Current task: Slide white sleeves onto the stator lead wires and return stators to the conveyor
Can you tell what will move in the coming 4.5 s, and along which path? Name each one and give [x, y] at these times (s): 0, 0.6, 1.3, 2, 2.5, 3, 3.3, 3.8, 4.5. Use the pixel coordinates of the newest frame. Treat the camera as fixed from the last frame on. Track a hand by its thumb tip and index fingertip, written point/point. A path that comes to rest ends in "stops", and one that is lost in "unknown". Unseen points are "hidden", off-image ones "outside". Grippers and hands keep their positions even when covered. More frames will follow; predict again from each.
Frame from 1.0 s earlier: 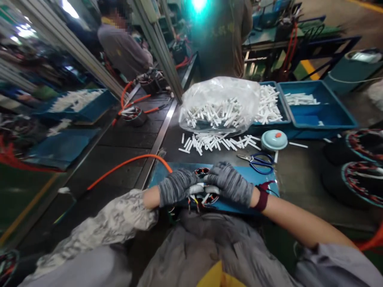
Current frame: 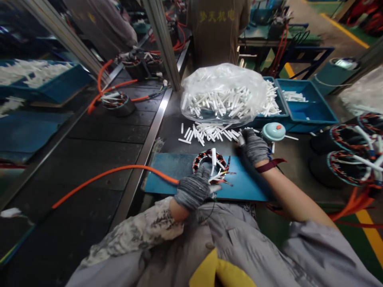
stator with orange cable: [209, 167] [205, 171] stops
thin white sleeve: hidden hidden [235, 170] [230, 167] [227, 168] [221, 172] [219, 173] stops
left hand: [215, 189]/[206, 173] [199, 182]/[202, 174] [196, 184]/[207, 178] [208, 176]/[210, 169] [212, 174]/[214, 165] [216, 180]/[213, 171] [213, 176]/[215, 170] stops
right hand: [241, 137]/[243, 134] [241, 136]/[239, 133] [235, 172]/[233, 168] [230, 171]/[226, 165] [219, 169]/[216, 167] [226, 173]/[223, 173] [222, 171]/[228, 185] [237, 174]/[236, 169] [231, 168]/[230, 172]

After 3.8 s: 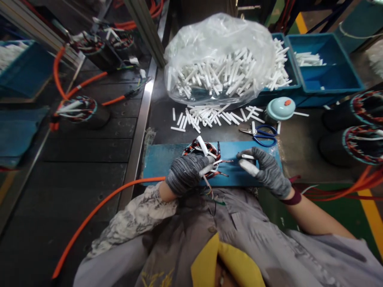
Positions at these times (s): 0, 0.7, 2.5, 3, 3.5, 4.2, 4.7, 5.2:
stator with orange cable: [200, 159] [201, 159] [204, 159] [205, 159] [205, 160] [205, 160] [196, 158] [187, 155]
thin white sleeve: [217, 163] [217, 162] [220, 164] [221, 163] [219, 164] [220, 164] [212, 154] [200, 148]
thin white sleeve: [247, 156] [242, 156] [252, 195] [246, 164] [242, 174] [232, 177] hidden hidden
left hand: [210, 165]/[213, 157] [210, 166]/[213, 157] [215, 161]/[213, 158] [215, 161]/[215, 155] [211, 181]/[212, 172] [213, 181]/[212, 170] [207, 171]/[207, 162] [195, 165]/[195, 155]
right hand: [238, 162]/[236, 156] [231, 156]/[230, 160] [236, 176]/[235, 173] [228, 167]/[226, 168] [246, 177]/[239, 173] [237, 180]/[233, 173] [250, 122]/[248, 115] [281, 66]/[290, 51]

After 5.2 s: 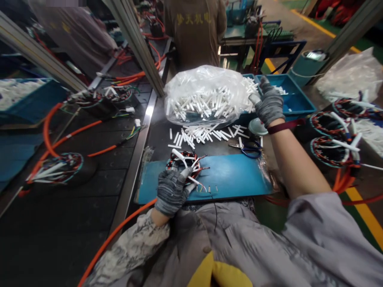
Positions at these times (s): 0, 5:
stator with orange cable: [183, 169] [291, 154]
stator with orange cable: [71, 169] [170, 177]
left hand: [190, 179]/[190, 169] [186, 186]/[178, 177]

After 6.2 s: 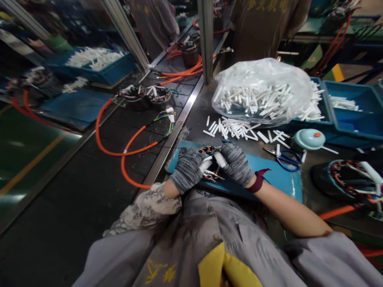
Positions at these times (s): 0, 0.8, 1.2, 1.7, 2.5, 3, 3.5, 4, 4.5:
stator with orange cable: [208, 163] [232, 164] [241, 167] [240, 167] [228, 162] [215, 159] stops
thin white sleeve: hidden hidden hidden hidden hidden [250, 153] [239, 158] [235, 161] [235, 160]
left hand: [207, 160]/[207, 157] [228, 166]/[229, 164] [237, 165]/[233, 169] [240, 166]/[231, 170] [224, 174]/[228, 155] [216, 176]/[221, 167] [215, 178]/[218, 167] [220, 176]/[222, 163] [216, 175]/[223, 168]
right hand: [216, 153]/[211, 153] [237, 166]/[231, 164] [244, 170]/[248, 172] [249, 170]/[241, 166] [248, 153]/[249, 152] [250, 152]/[248, 149] [243, 160]/[236, 158] [239, 147]/[237, 151] [258, 150]/[259, 146]

